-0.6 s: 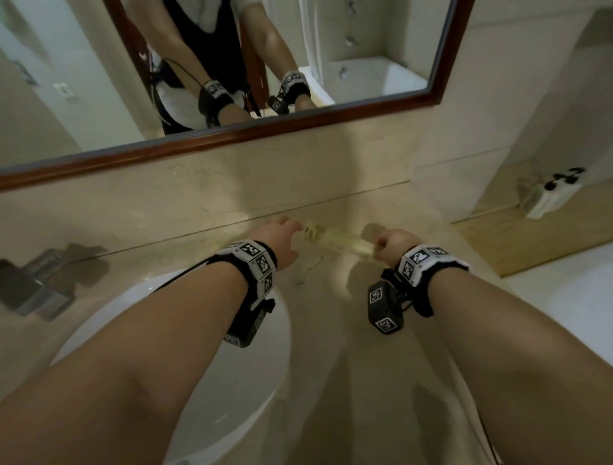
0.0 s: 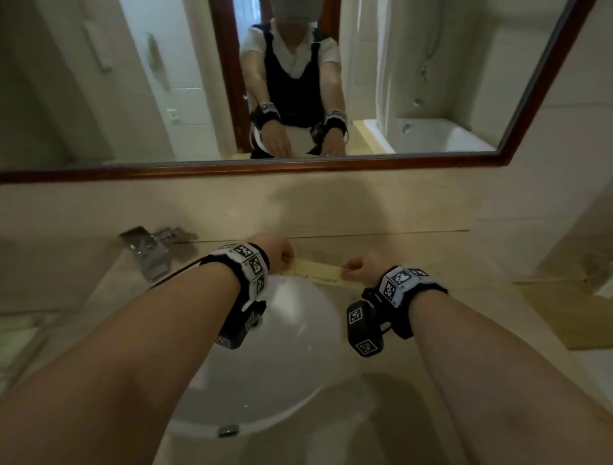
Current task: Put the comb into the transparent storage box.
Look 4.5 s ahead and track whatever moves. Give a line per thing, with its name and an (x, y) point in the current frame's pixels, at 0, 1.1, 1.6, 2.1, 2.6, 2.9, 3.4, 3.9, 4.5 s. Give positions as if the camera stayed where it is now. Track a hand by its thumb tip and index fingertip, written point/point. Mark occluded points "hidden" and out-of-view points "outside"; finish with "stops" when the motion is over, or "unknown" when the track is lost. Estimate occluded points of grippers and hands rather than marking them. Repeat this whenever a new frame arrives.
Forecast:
comb in long pale yellow wrapper: (319, 272) (102, 298) outside outside outside stops
left hand: (287, 259)/(290, 256) (62, 290)/(75, 285) outside outside outside outside outside outside outside
right hand: (340, 275)/(339, 270) (147, 291)/(153, 290) (32, 294)/(43, 293) (17, 304)/(28, 304) (27, 316)/(34, 310) (19, 312)/(28, 310) (13, 317)/(15, 311) (14, 365)/(30, 359) outside

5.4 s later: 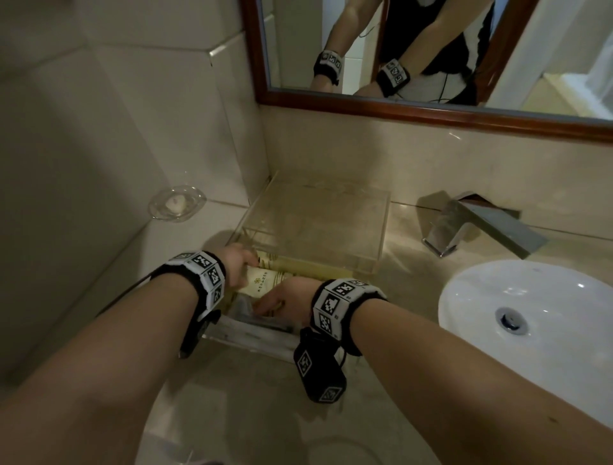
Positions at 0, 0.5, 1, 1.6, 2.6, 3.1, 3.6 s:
small cream packet with gold stripes: (262, 283) (257, 285) (262, 286) (272, 290) (269, 292) (269, 291) (273, 288)
left hand: (246, 278)/(255, 258) (236, 297)/(254, 266) (247, 296)/(262, 281) (259, 303)/(291, 274) (241, 302)/(279, 262) (242, 299)/(270, 271) (259, 296)/(266, 279)
right hand: (274, 313)/(256, 313) (265, 302)/(256, 306) (283, 293)/(283, 288) (309, 302)/(302, 283) (330, 318)/(321, 305) (322, 320)/(322, 305) (329, 309)/(326, 302)

